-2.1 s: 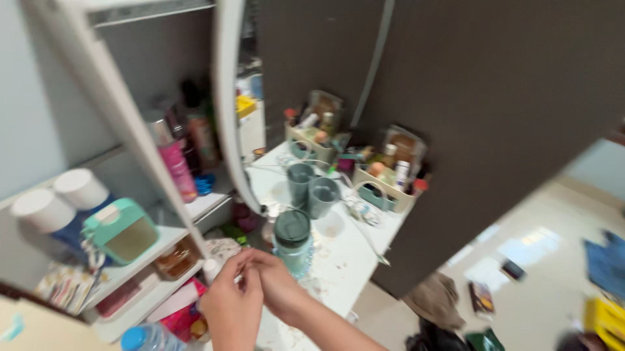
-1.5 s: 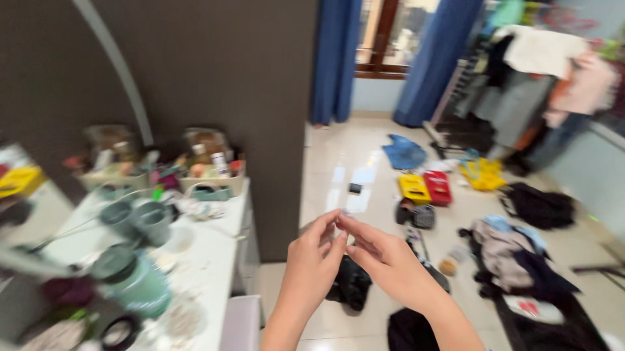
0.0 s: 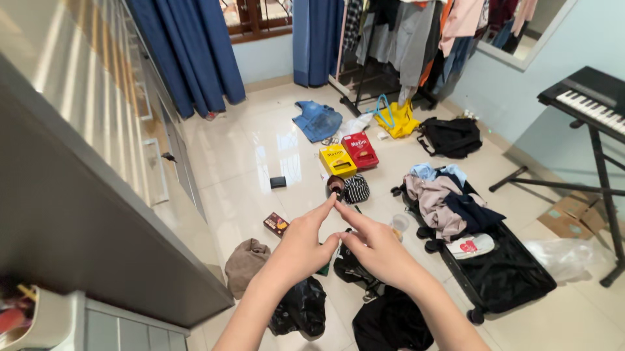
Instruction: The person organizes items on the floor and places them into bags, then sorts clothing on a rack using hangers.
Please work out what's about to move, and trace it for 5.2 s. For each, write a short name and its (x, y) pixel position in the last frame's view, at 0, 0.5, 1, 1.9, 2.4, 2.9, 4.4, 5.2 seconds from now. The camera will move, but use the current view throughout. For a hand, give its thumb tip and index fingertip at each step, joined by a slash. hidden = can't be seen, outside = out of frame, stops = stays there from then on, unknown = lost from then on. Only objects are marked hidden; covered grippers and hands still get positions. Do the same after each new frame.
black tote bag with white lettering: (353, 265) (353, 265) (361, 239) (362, 260) (366, 264) (358, 268) (359, 283) (362, 296)
left hand: (336, 238)/(332, 195) (346, 201)/(344, 172) (354, 239)/(342, 223) (335, 250)/(337, 230) (338, 250)/(346, 229) (335, 247)/(340, 225) (350, 254)/(355, 244) (349, 276)/(355, 264)
right hand: (346, 238)/(341, 202) (352, 201)/(346, 175) (380, 231)/(371, 224) (393, 249)/(394, 250) (355, 250)/(349, 243) (362, 257)/(360, 254) (343, 288)/(352, 275) (352, 257)/(359, 245)

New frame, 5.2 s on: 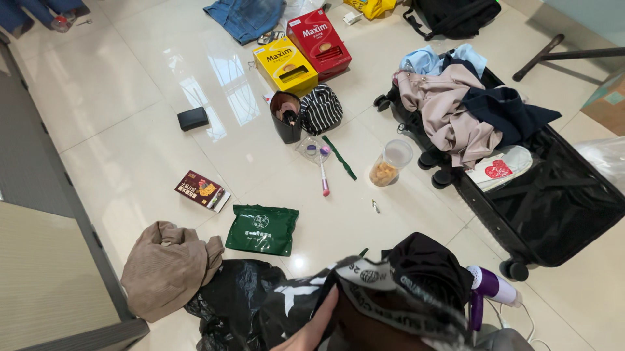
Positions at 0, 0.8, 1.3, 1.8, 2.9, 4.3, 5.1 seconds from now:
black tote bag with white lettering: (356, 307) (357, 198) (326, 201) (300, 196) (335, 187) (336, 203) (348, 210)
torn green wrapper strip: hidden (331, 272) (331, 272) (331, 272) (331, 272) (330, 201) hidden
white face mask: hidden hidden hidden (410, 183) (380, 180) stops
left hand: (327, 335)/(338, 295) (299, 226)/(320, 143) (288, 224)/(288, 152) (295, 219)/(269, 166) (326, 211)/(303, 187) (320, 224)/(295, 196) (315, 208)/(311, 191)
right hand: (330, 248)/(339, 219) (313, 223)/(314, 197) (316, 213)/(319, 210) (419, 193)/(415, 194) (400, 214)/(401, 216) (385, 234)/(371, 235) (321, 219)/(325, 208)

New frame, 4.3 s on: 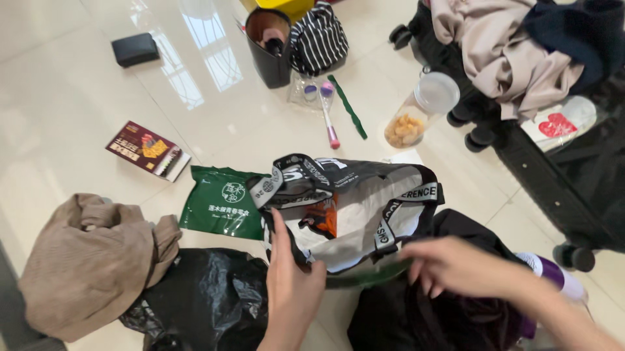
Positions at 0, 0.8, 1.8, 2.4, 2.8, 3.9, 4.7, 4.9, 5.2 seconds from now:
black tote bag with white lettering: (347, 214) (367, 228) (330, 199) (338, 324) (338, 324) hidden hidden hidden hidden
orange snack packet: (322, 216) hidden (416, 212) outside hidden hidden hidden hidden hidden
left hand: (317, 259)/(268, 202) (307, 222)/(301, 190) (299, 263)/(267, 218) outside unknown
right hand: (427, 269)/(401, 265) (314, 226)/(321, 206) (433, 207)/(433, 210) outside unknown

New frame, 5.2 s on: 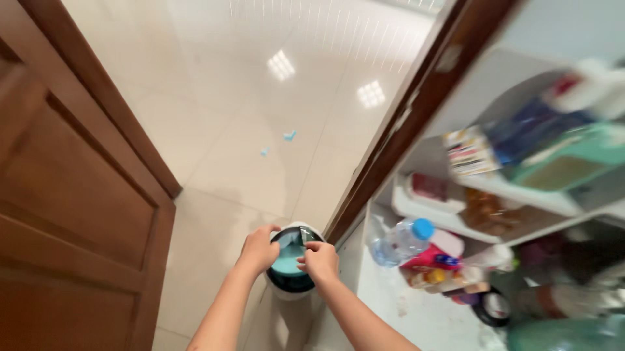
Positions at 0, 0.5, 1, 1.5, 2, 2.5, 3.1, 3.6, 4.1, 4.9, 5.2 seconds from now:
torn green wrapper strip: (306, 239) (362, 274) (371, 274) (380, 275) (385, 268) (389, 262) hidden hidden hidden hidden hidden
left hand: (274, 243)/(278, 228) (325, 244)/(329, 235) (340, 242)/(344, 230) (336, 242)/(337, 227) (326, 245)/(326, 236) (339, 227)/(338, 215) (336, 223)/(334, 212) (326, 231)/(325, 218) (306, 237)/(306, 225) (317, 199)/(325, 178) outside
right hand: (312, 254)/(307, 247) (360, 278)/(354, 278) (360, 268)/(356, 265) (366, 280)/(362, 276) (353, 281)/(354, 277) (388, 272)/(395, 275) (377, 258)/(384, 255) (382, 256)/(391, 254) (379, 266)/(380, 261) (326, 217)/(319, 208) outside

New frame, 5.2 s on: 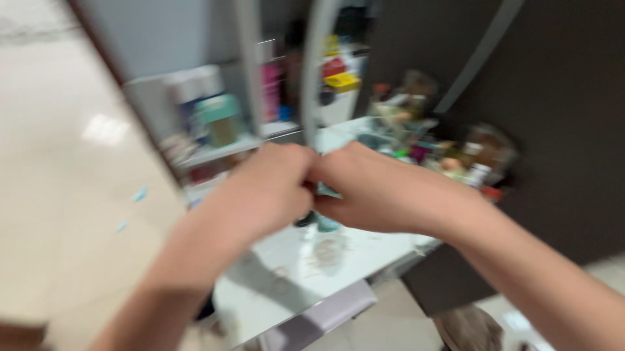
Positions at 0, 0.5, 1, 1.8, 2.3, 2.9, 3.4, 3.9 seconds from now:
left hand: (294, 190)/(305, 184) outside outside outside outside outside outside outside
right hand: (316, 204)/(299, 189) outside outside unknown

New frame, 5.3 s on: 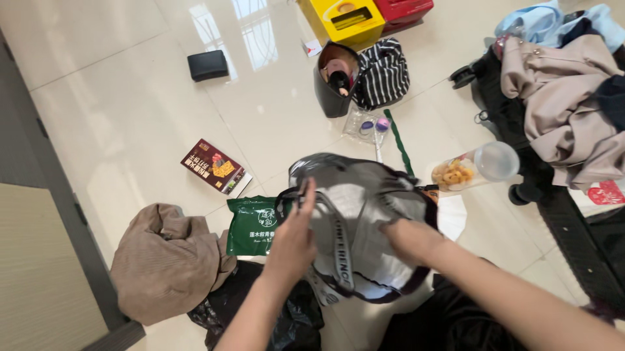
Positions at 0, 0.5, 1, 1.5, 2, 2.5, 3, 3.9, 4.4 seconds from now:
black tote bag with white lettering: (359, 226) (340, 201) (231, 170) (53, 218) (70, 225) (50, 276) outside (249, 240) (340, 282)
brown ribbed garment: (168, 263) (168, 263) (168, 263) (168, 263) (171, 318) (263, 325) outside (255, 247) (352, 295)
left hand: (309, 231)/(311, 181) (266, 208)/(263, 147) (61, 242)/outside outside outside outside outside unknown
right hand: (397, 242)/(385, 233) (381, 249)/(373, 239) (243, 217)/(205, 145) (135, 337)/(112, 319) (171, 316)/(175, 295) (300, 315)/(259, 264) outside (247, 282)/(273, 254) outside/(418, 296)

